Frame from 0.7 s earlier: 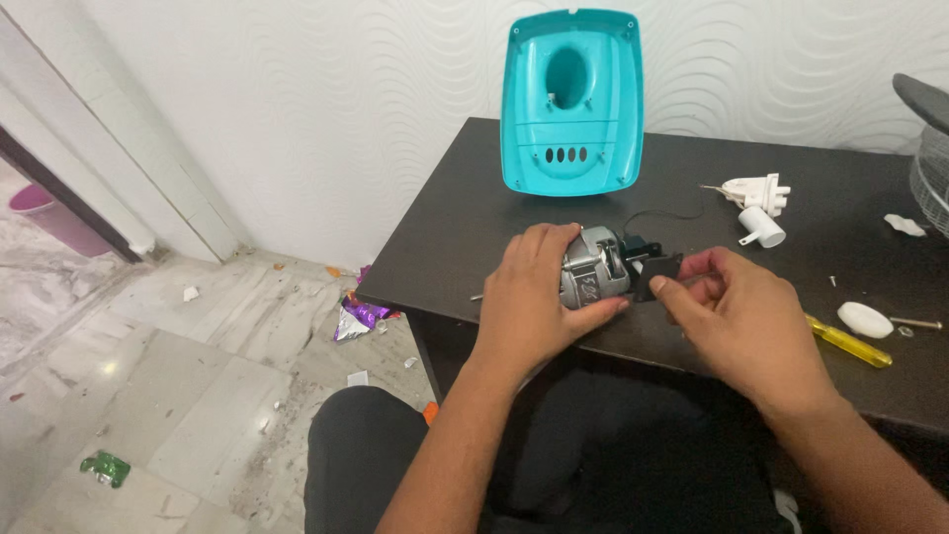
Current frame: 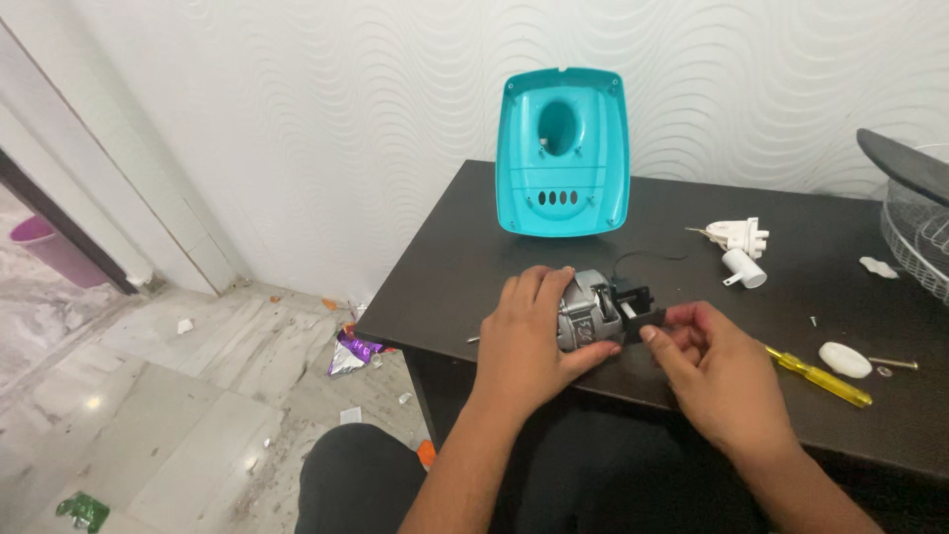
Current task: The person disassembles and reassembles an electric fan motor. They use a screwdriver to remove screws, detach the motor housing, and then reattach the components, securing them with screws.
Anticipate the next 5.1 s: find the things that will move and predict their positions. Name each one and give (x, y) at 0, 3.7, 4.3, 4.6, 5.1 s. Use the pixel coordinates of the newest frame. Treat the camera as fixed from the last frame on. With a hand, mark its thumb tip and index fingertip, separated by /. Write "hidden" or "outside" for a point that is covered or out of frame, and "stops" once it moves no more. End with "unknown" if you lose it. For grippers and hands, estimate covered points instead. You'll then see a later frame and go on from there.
silver fan motor: (590, 311) (576, 307) (533, 296) (534, 303) (537, 310)
black gearbox cover plate: (644, 325) (648, 288) (601, 301) (591, 306) (607, 311)
left hand: (615, 356)/(567, 276) (507, 332)/(521, 257) (489, 321)/(505, 255) (492, 326)/(506, 263) (493, 328)/(507, 267)
right hand: (647, 338)/(667, 330) (649, 326)/(660, 294) (606, 314)/(614, 279) (598, 311)/(604, 280) (611, 312)/(619, 285)

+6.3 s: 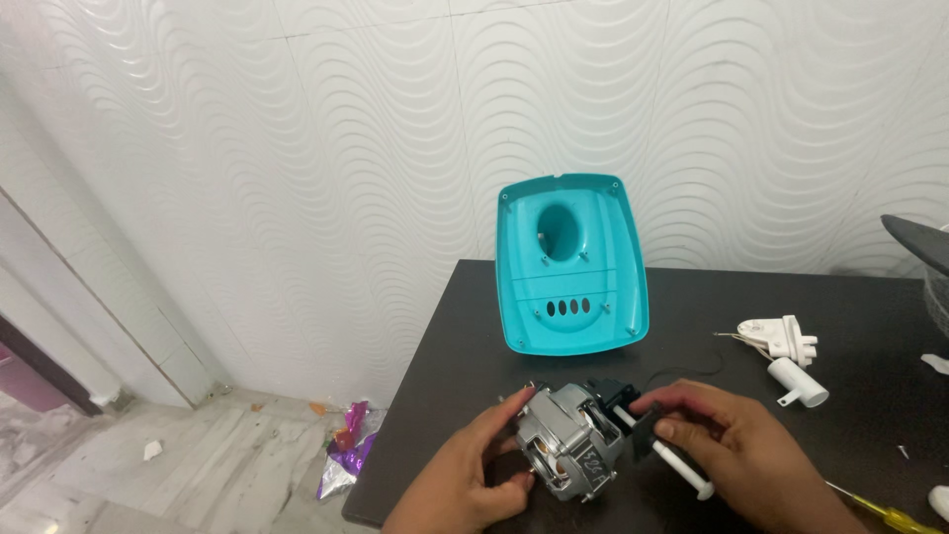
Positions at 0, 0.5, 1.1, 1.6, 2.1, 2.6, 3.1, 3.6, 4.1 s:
silver fan motor: (571, 438) (569, 436) (570, 430) (590, 408) (585, 398) (574, 410) (581, 408) stops
black gearbox cover plate: (645, 432) (630, 415) (625, 397) (642, 376) (632, 372) (624, 379) (633, 377) (632, 373) (638, 368)
left hand: (524, 482)/(532, 390) (528, 482)/(531, 389) (527, 471)/(533, 379) (545, 447)/(541, 372) (501, 398)/(497, 361) (498, 393)/(490, 367) (500, 388)/(492, 363) (495, 386)/(485, 363) (503, 392)/(495, 367)
right hand: (656, 428)/(642, 409) (638, 409)/(641, 385) (630, 399)/(613, 370) (648, 386)/(634, 353) (644, 389)/(632, 358) (635, 396)/(624, 360) (640, 384)/(634, 358) (636, 380)/(639, 359) (647, 382)/(640, 356)

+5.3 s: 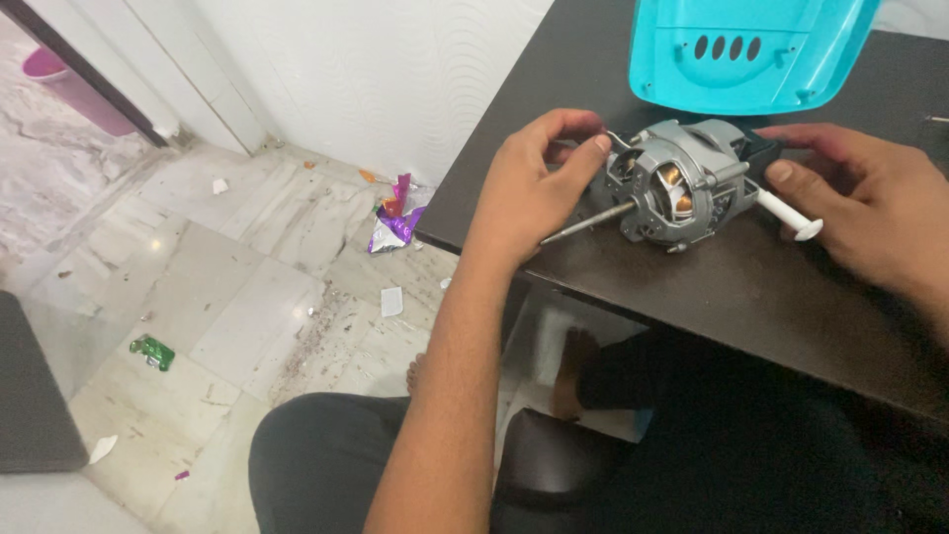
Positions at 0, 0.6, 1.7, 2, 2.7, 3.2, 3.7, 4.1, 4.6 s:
silver fan motor: (682, 181) (678, 187) (684, 192) (679, 192) (654, 194) (647, 204) (653, 228) (647, 198) (640, 203)
black gearbox cover plate: (762, 157) (760, 166) (763, 170) (761, 170) (733, 175) (728, 186) (745, 194) (742, 165) (734, 168)
left hand: (602, 147)/(597, 130) (606, 143)/(599, 129) (609, 147)/(600, 130) (607, 149)/(601, 130) (389, 265)/(409, 252) (501, 373)/(493, 371) (508, 349)/(507, 342) (508, 355)/(507, 348) (520, 351)/(522, 342)
right hand: (774, 172)/(779, 145) (774, 183)/(780, 154) (775, 184)/(779, 160) (781, 189)/(782, 166) (757, 190)/(762, 164) (743, 195)/(742, 169) (769, 207)/(768, 192) (762, 178)/(765, 151) (757, 182)/(753, 157)

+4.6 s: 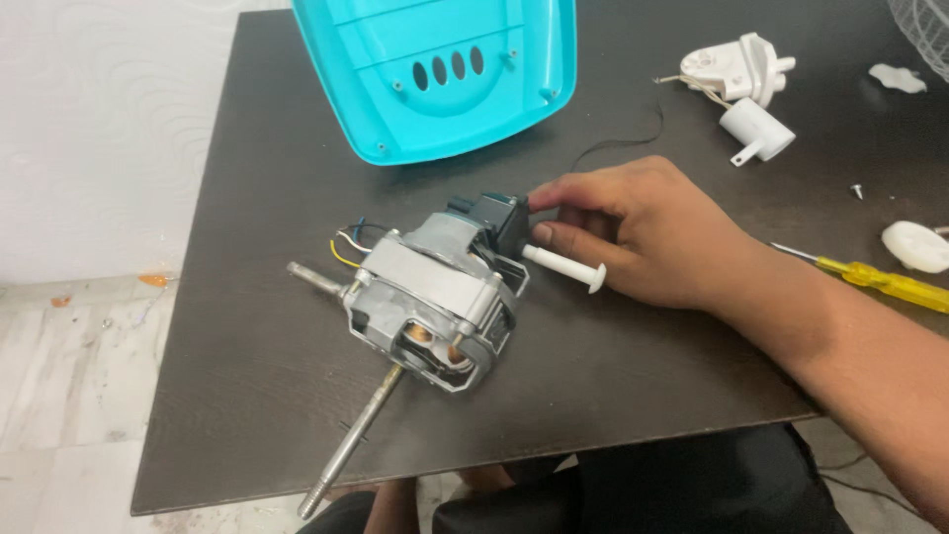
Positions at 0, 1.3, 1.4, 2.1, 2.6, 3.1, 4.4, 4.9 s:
silver fan motor: (433, 301) (481, 307) (463, 311) (473, 334) (491, 361) (475, 366) (453, 341) (443, 307)
black gearbox cover plate: (513, 225) (562, 229) (543, 237) (503, 237) hidden hidden (521, 270) (518, 247)
small metal screw: hidden hidden hidden hidden hidden hidden (565, 183) (545, 196)
left hand: (419, 410)/(418, 398) outside outside (512, 163)/(493, 144) (530, 219)/(510, 206) (537, 232)/(522, 220) (536, 239)/(491, 151) (530, 307)/(479, 235)
right hand: (541, 236)/(527, 205) (570, 259)/(548, 196) (564, 265)/(531, 197) (534, 260)/(496, 175) (575, 253)/(576, 209) (537, 260)/(538, 217) (570, 186)/(560, 193) (546, 196)/(542, 189)

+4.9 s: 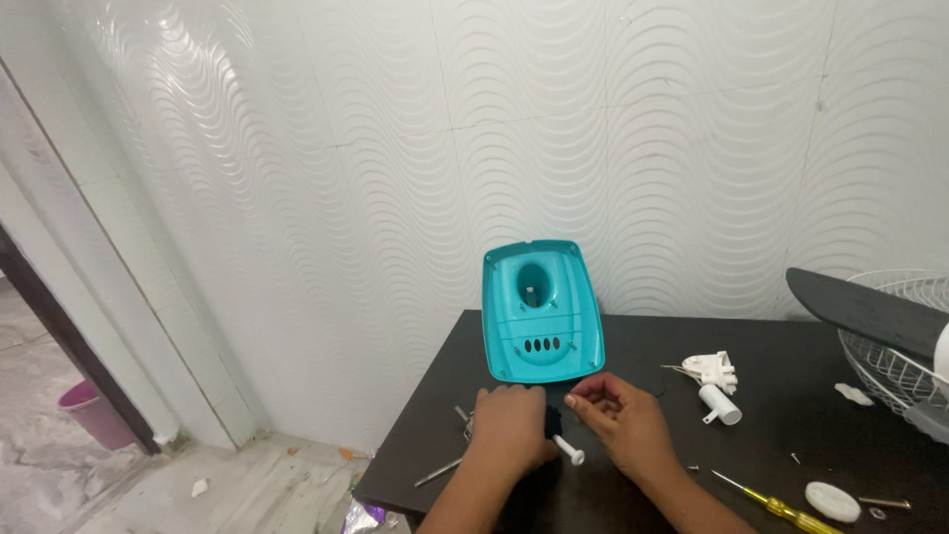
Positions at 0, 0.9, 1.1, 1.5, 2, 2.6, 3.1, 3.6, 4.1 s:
silver fan motor: (512, 442) (517, 459) (515, 455) (514, 459) (522, 462) (526, 468) (522, 464) (532, 460) (525, 469)
yellow screwdriver: (780, 509) (780, 509) (780, 509) (780, 509) (780, 509) (780, 509) (780, 509) (798, 498) (635, 405)
small metal screw: (571, 399) (556, 408) (556, 409) (556, 413) hidden hidden hidden hidden hidden
left hand: (554, 453)/(536, 411) (546, 424)/(533, 396) (545, 427)/(534, 399) (546, 432)/(537, 406) (557, 428)/(539, 400) (556, 429)/(539, 400) (549, 424)/(538, 395) (559, 430)/(545, 400) (553, 431)/(538, 401)
right hand: (571, 399)/(574, 397) (563, 410)/(559, 407) (563, 411)/(559, 407) (562, 417)/(564, 410) (564, 424)/(570, 411) (567, 418)/(572, 412) (783, 482)/(790, 462) (798, 515)/(813, 496) (626, 403)/(633, 391)

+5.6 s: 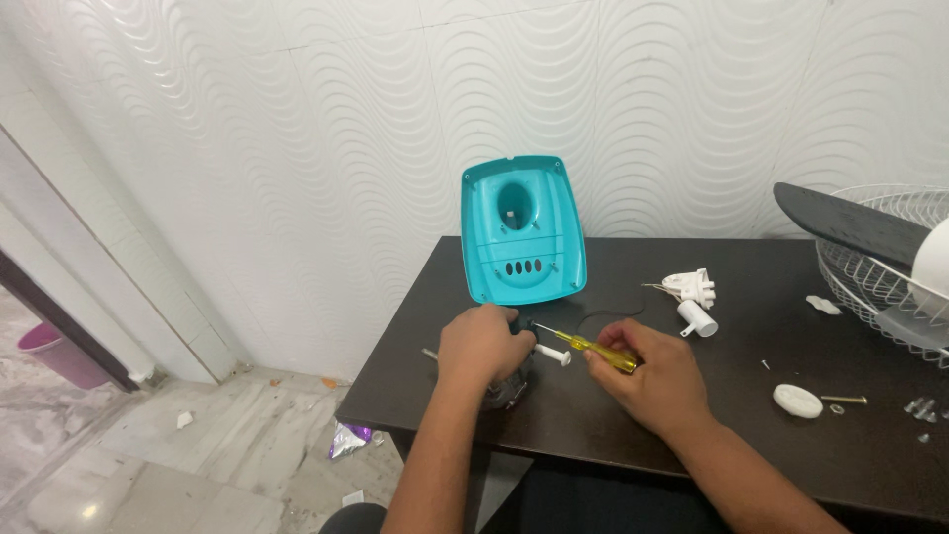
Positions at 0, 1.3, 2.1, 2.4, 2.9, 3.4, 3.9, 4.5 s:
silver fan motor: (506, 386) (495, 359) (489, 351) (486, 350) (484, 352) (490, 351) (486, 351) (501, 380)
black gearbox cover plate: (525, 329) (523, 331) (512, 322) (508, 323) (502, 324) (509, 327) (505, 327) (498, 327)
yellow screwdriver: (593, 349) (583, 341) (574, 341) (577, 338) (573, 341) (584, 334) (580, 345) (704, 328)
left hand: (530, 340)/(510, 318) (531, 339)/(507, 337) (519, 337)/(492, 311) (517, 338)/(489, 313) (510, 334)/(487, 312) (517, 340)/(494, 314) (511, 331)/(488, 311) (496, 314)/(477, 309)
right hand: (590, 356)/(603, 339) (587, 358)/(597, 338) (577, 364)/(592, 328) (587, 354)/(595, 339) (581, 363)/(596, 334) (597, 337)/(604, 330) (572, 356)/(583, 341) (695, 336)/(695, 321)

